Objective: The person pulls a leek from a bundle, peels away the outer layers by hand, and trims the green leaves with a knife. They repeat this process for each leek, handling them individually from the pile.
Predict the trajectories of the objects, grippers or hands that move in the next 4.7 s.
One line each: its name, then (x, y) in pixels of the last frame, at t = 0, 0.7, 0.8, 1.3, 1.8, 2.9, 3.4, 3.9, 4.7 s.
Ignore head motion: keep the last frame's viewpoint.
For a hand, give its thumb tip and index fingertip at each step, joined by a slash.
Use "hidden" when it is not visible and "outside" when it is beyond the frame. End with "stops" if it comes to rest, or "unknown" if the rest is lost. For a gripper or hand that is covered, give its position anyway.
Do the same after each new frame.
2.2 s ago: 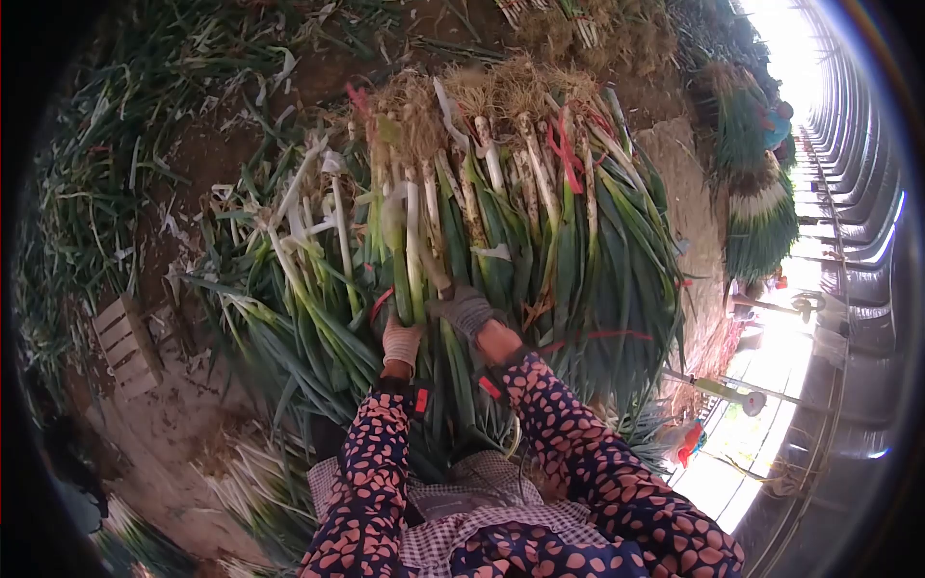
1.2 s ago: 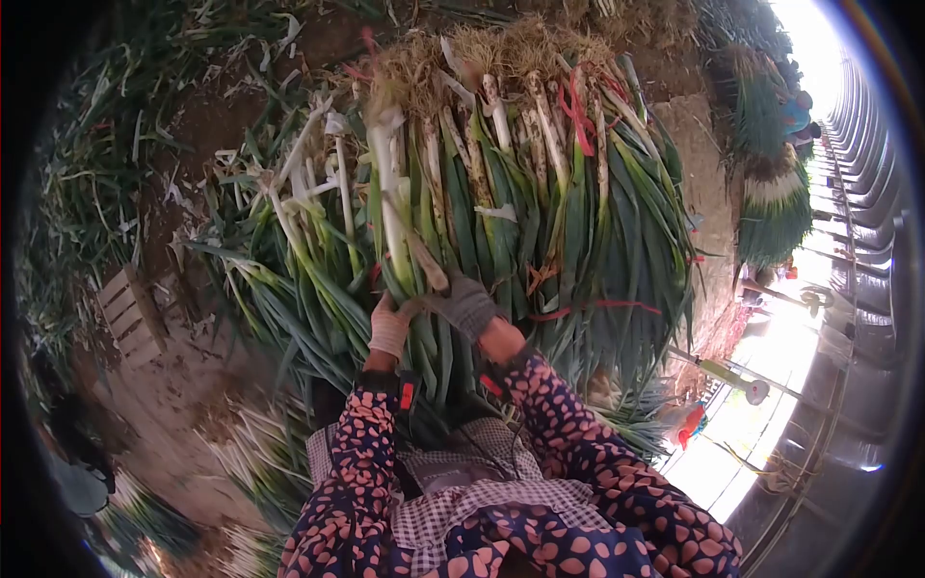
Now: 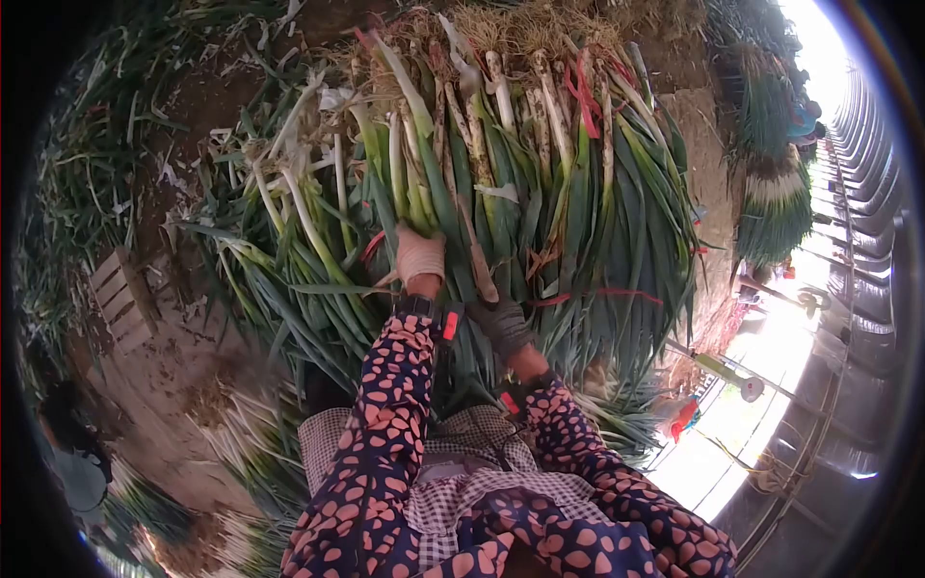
knife with wooden handle: (476, 257) (461, 229) (456, 241) (455, 248) (464, 305) (464, 277) (451, 287) (437, 243) (433, 295)
pair of leeks: (415, 210) (434, 253) (432, 252) (427, 251) (424, 259) (309, 255) stops
leek: hidden hidden hidden hidden hidden (382, 189) (416, 233) (411, 225) (407, 240)
left hand: (434, 234)/(410, 229) (456, 292)/(437, 278) (452, 292)/(433, 279) (438, 289)/(440, 282) (447, 294)/(434, 279) (401, 237)/(375, 218) (426, 264)/(403, 247) (423, 257)/(403, 241) (413, 276)/(399, 257)
right hand: (465, 307)/(485, 283) (456, 270)/(473, 253) (453, 283)/(471, 261) (452, 295)/(468, 273) (467, 352)/(480, 327) (457, 329)/(473, 302) (450, 331)/(465, 307) (434, 287)/(452, 264) (427, 326)/(445, 301)

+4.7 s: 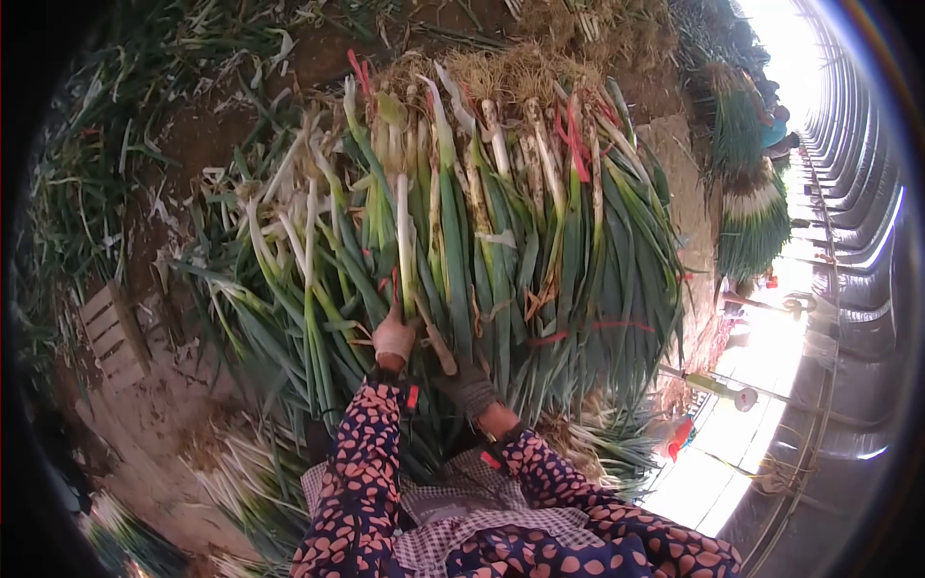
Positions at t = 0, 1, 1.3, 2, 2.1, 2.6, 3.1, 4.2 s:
knife with wooden handle: (437, 340) (426, 296) (459, 334) (493, 379) (481, 371) (466, 391) (428, 259) (436, 353)
leek: (406, 286) (340, 312) (336, 295) (336, 295) (336, 295) (336, 295) hidden hidden
leek: (435, 231) (435, 231) (435, 231) (416, 276) (413, 283) (416, 277) (409, 262) (401, 280)
left hand: (416, 321)/(401, 304) (364, 351)/(346, 340) (407, 292)/(396, 265) (430, 318)/(429, 303) (419, 312)/(421, 298) (416, 321)/(425, 307) (401, 294)/(406, 286) (388, 339)/(405, 320)
right hand: (433, 370)/(449, 345) (414, 338)/(430, 324) (451, 379)/(468, 356) (490, 416)/(499, 393) (483, 416)/(492, 392) (468, 428)/(478, 405) (418, 298)/(436, 284) (442, 395)/(452, 371)

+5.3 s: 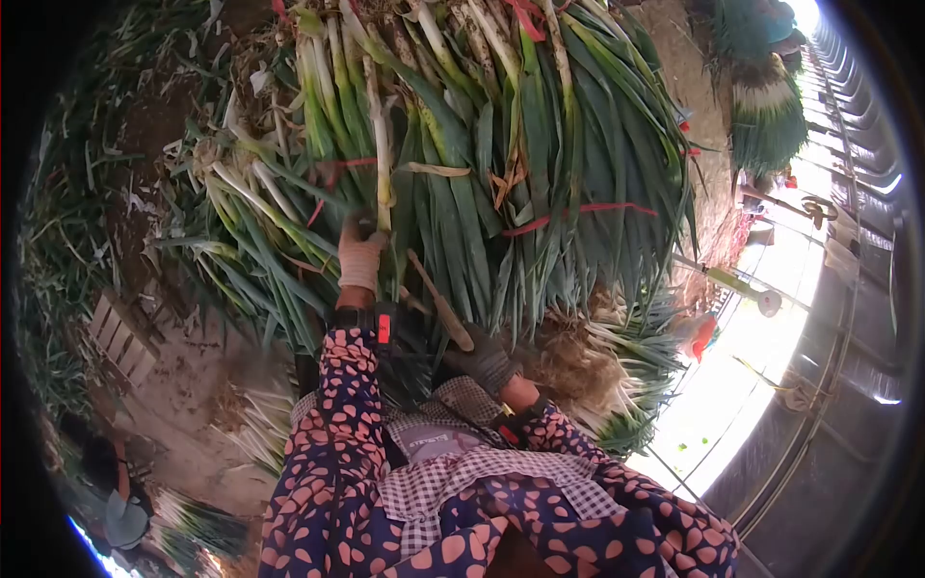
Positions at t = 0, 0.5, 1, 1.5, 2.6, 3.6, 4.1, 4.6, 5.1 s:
knife with wooden handle: (441, 303) (409, 207) (395, 167) (387, 185) (424, 219) (528, 244) (553, 231) (492, 159) (432, 278)
leek: (384, 195) (384, 198) (367, 217) (359, 233) (291, 248) (316, 217) (316, 217) (316, 217) hidden
bundle of leeks with red tie: (596, 123) (596, 123) (596, 123) (596, 123) (596, 123) (596, 123) (609, 109) (587, 115) (587, 115)
leek: hidden hidden hidden hidden hidden hidden hidden (327, 88) (326, 108)
left hand: (387, 236)/(372, 210) (386, 231)/(366, 200) (355, 271)/(345, 234) (348, 275)/(349, 249) (293, 299)/(287, 284) (448, 202)/(443, 190) (539, 141)/(534, 127) (426, 208)/(434, 191) (347, 170)/(327, 157)
right hand: (445, 352)/(457, 326) (400, 254)/(423, 231) (387, 223)/(411, 202) (376, 233)/(399, 218) (426, 270)/(439, 261) (511, 306)/(525, 283) (519, 277)/(542, 255) (470, 201)/(504, 181) (443, 328)/(454, 289)

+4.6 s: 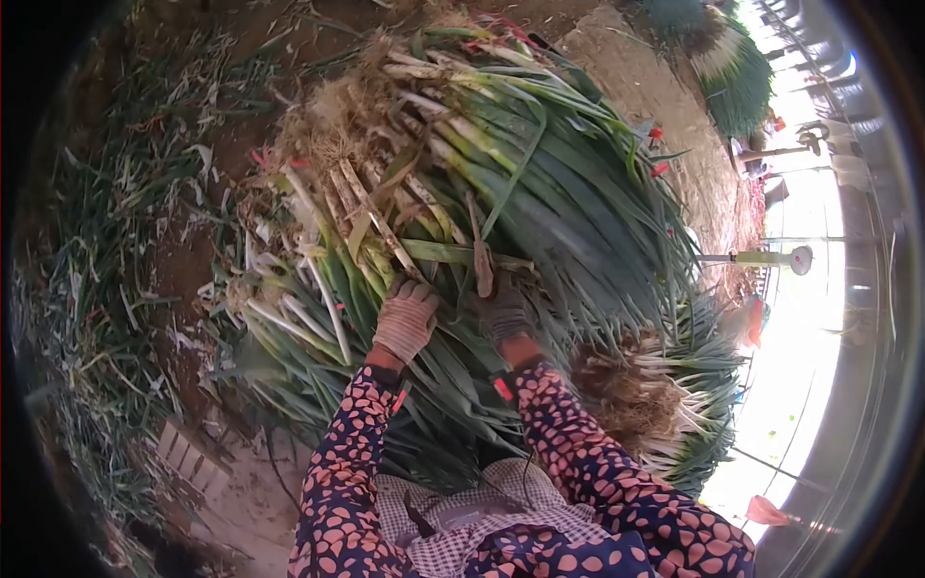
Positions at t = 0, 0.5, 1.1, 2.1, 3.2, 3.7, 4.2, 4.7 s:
knife with wooden handle: (480, 253) (457, 373) (394, 343) (337, 284) (455, 320) (473, 359) (450, 351) (366, 268)
leek: (321, 238) (326, 255) (319, 283) (335, 298) (316, 303) stops
leek: (405, 263) (405, 263) (405, 263) (405, 263) (375, 271) (419, 299) (416, 307) (401, 311)
left hand: (433, 317)/(435, 301) (361, 299)/(342, 290) (357, 321)/(335, 306) (375, 336)/(359, 317) (391, 294)/(368, 294) (435, 322)/(411, 306) (439, 331)/(401, 313) (438, 335)/(418, 324)
right hand: (472, 297)/(497, 269) (476, 412)/(478, 377) (411, 386)/(423, 359) (346, 321)/(359, 300) (466, 375)/(471, 352) (490, 413)/(500, 385) (470, 396)/(477, 366) (379, 316)/(395, 289)

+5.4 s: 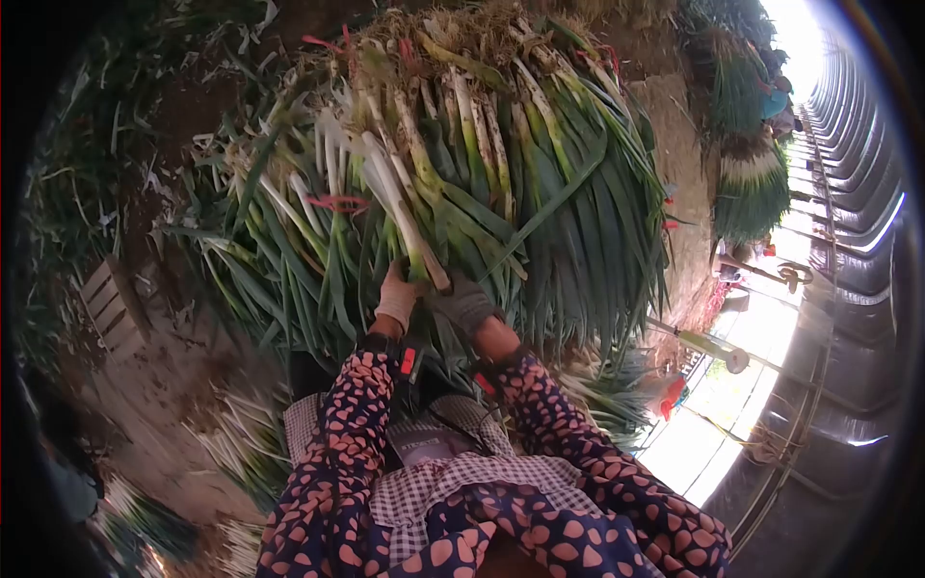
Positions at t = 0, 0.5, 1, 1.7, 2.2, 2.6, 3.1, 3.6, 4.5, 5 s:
knife with wooden handle: (426, 257) (412, 226) (473, 298) (471, 312) (445, 343) (390, 264) (401, 310) (389, 315) (406, 322) (480, 301)
leek: (412, 253) (319, 266) (263, 256) (263, 256) (263, 256) (263, 256) (263, 256) (263, 256) (263, 256) hidden
leek: hidden hidden (360, 153) (356, 199) (385, 286) (381, 282) (368, 279) (351, 283) (329, 285) (314, 278)
left hand: (429, 281)/(408, 257) (313, 294)/(304, 273) (399, 180)/(381, 182) (364, 158)/(368, 150) (402, 332)/(409, 323) (400, 327)/(401, 316) (381, 319)/(388, 312) (360, 329)/(367, 322) (312, 320)/(315, 317) (433, 213)/(411, 201)
right hand: (424, 299)/(441, 271) (414, 268)/(427, 253) (459, 334)/(468, 315) (463, 358)/(473, 337) (451, 383)/(461, 356) (394, 309)/(408, 284) (407, 351)/(424, 329) (402, 345)/(412, 330) (416, 364)/(423, 337) (465, 345)/(477, 326)

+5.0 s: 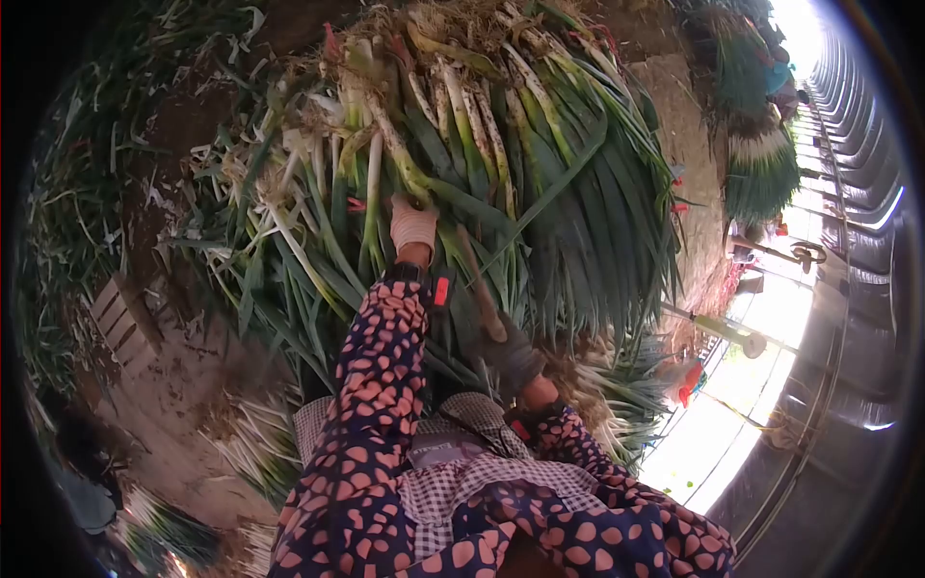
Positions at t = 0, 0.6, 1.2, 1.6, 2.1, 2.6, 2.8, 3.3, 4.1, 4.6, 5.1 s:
knife with wooden handle: (483, 296) (458, 305) (389, 225) (402, 241) (440, 337) (405, 305) (398, 304) (392, 233) (404, 235) (385, 213) (401, 221)
leek: (410, 176) (416, 244) (396, 231) (397, 253) (389, 273) (375, 276) (374, 274) (292, 283) (279, 244) stops
leek: hidden hidden hidden (365, 205) (365, 205) (365, 205) (365, 205) (365, 205) (379, 244) (374, 249) (348, 254)
left hand: (430, 208)/(407, 197) (446, 269)/(434, 257) (442, 270)/(432, 260) (431, 291)/(424, 278) (409, 296)/(402, 285) (397, 304)/(376, 285) (399, 303)/(373, 283) (303, 321)/(284, 288) (397, 275)/(387, 272) (391, 285)/(390, 279) (356, 286)/(365, 290)
right hand: (468, 343)/(481, 322) (464, 347)/(476, 320) (399, 256)/(414, 235) (404, 275)/(418, 246) (450, 384)/(458, 352) (414, 352)/(424, 323) (404, 348)/(415, 321) (392, 272)/(405, 266) (400, 283)/(413, 264) (390, 252)/(406, 232) (400, 267)/(413, 246)

